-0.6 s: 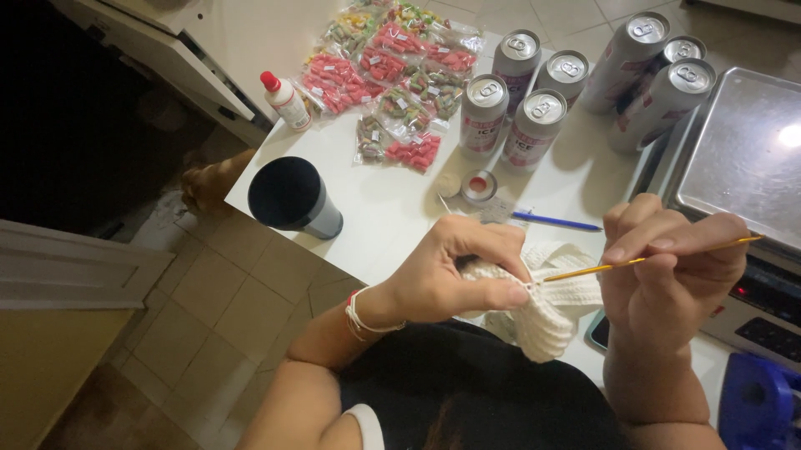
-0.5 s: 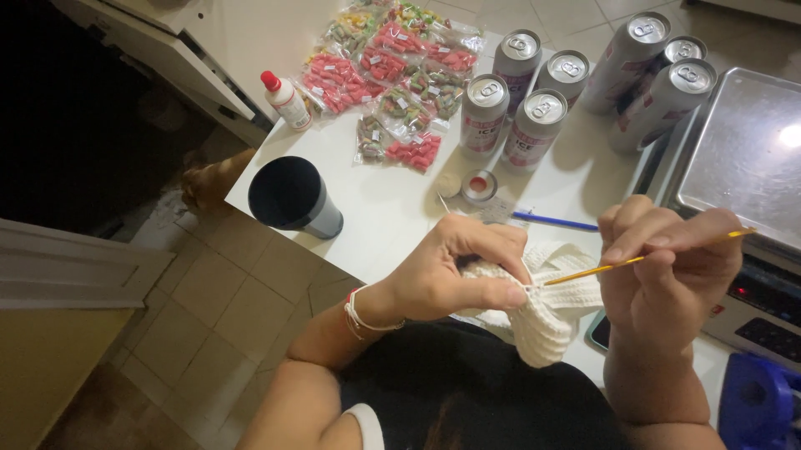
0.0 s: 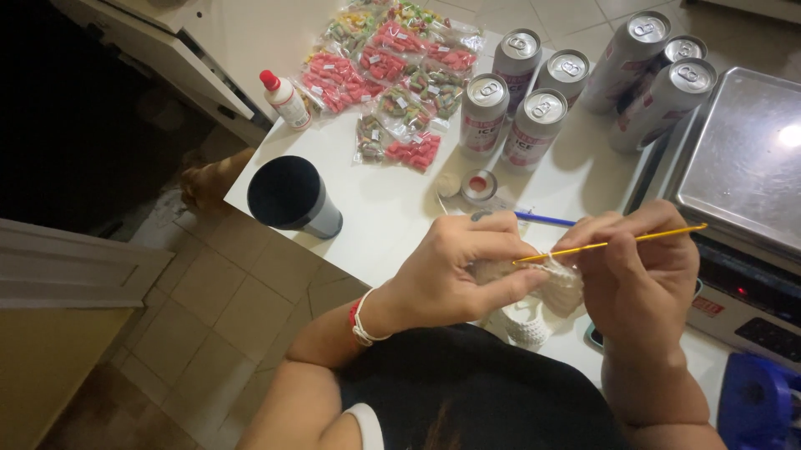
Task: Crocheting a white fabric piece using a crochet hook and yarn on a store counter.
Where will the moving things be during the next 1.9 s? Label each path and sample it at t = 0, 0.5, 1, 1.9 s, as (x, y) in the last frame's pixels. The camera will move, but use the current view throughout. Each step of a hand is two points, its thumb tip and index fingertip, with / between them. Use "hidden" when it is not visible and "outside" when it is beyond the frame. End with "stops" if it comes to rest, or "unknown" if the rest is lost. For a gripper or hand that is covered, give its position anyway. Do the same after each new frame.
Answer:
yellow crochet hook: (609, 244) (671, 266) (676, 288) (633, 269)
white crocheted fabric piece: (538, 292) (552, 293) stops
left hand: (542, 280)/(550, 255) (555, 261)/(539, 246) (551, 244)/(534, 243) (554, 274)/(565, 245)
right hand: (621, 237)/(613, 244) (674, 262)/(684, 257) (664, 280)/(684, 278) (637, 271)/(653, 265)

